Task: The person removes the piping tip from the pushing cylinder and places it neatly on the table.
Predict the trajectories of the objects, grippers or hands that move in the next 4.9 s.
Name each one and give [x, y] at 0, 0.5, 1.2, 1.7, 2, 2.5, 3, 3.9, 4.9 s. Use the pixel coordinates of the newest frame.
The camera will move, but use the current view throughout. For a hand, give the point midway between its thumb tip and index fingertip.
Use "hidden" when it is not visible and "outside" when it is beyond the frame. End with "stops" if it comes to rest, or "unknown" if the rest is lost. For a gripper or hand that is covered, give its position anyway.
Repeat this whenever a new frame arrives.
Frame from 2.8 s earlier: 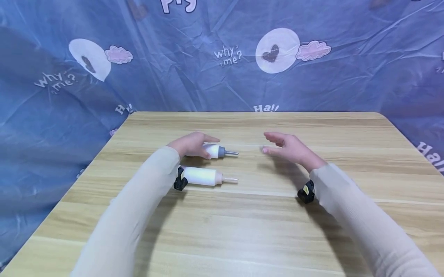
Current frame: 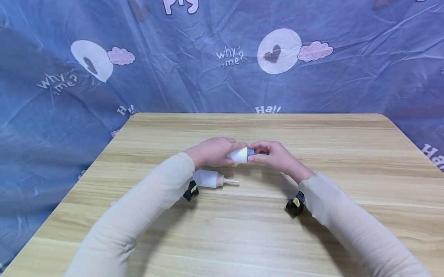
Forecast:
left hand: [247, 156] [248, 159] [248, 165] [249, 161] stops
right hand: [253, 154] [256, 159] [257, 164] [256, 160] [257, 156] [257, 159] stops

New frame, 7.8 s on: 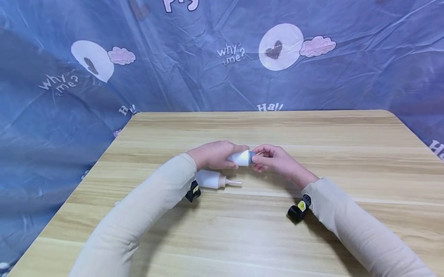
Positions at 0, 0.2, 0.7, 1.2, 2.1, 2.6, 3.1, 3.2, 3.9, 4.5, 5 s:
white piping cylinder with blue-gray end: [232, 158] [231, 159] [232, 158] [232, 157] [221, 157] [209, 156] [205, 155] [206, 155] [205, 156] [205, 156] [201, 155]
left hand: [248, 159] [248, 159] [248, 158] [249, 157] [235, 158] [223, 157] [220, 156] [220, 157] [219, 159] [220, 156] [234, 150]

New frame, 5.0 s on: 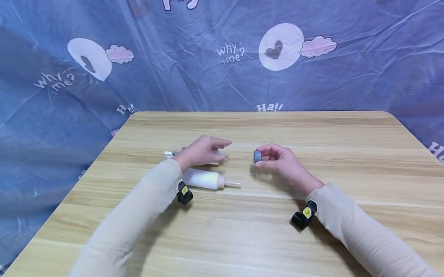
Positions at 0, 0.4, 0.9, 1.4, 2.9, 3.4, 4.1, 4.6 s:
blue-gray piping tip: [266, 158] hidden hidden hidden [258, 155] [257, 155] [244, 154] [244, 152]
left hand: [233, 151] [248, 147] [257, 153] [258, 155] [253, 151] stops

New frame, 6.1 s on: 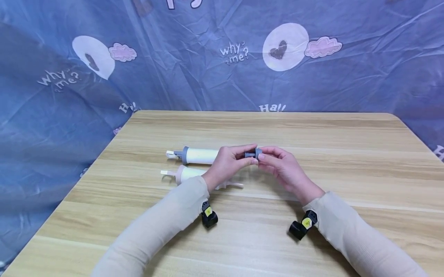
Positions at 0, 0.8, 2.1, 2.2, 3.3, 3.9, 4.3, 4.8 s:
blue-gray screw collar: [258, 153] [291, 147] [325, 157] [325, 158] stops
blue-gray piping tip: [250, 155] [275, 149] [300, 158] [299, 158] [298, 161] stops
left hand: [263, 153] [285, 147] [313, 158] [312, 158] [309, 161] [308, 160] [309, 159] [309, 139]
right hand: [264, 154] [298, 146] [330, 157] [330, 157] [329, 159] [329, 160] [330, 157] [334, 154]

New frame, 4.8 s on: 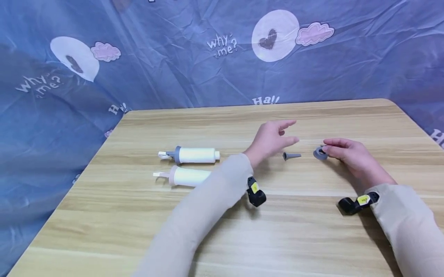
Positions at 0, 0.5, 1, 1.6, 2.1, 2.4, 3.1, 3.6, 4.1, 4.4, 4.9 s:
white piping cylinder with pink tip: [191, 177] [191, 177] [191, 177] [191, 177] [194, 181] [194, 181] [199, 180] [212, 179] [218, 178] [220, 176] [223, 174]
left hand: [303, 131] [259, 135] [219, 166] [208, 178] [209, 181] [209, 181] [215, 180] [228, 178] [237, 175] [239, 175] [241, 173]
right hand: [330, 145] [331, 144] [331, 136] [326, 131] [322, 134] [320, 136] [302, 141] [280, 149] [262, 162] [256, 167] [251, 171]

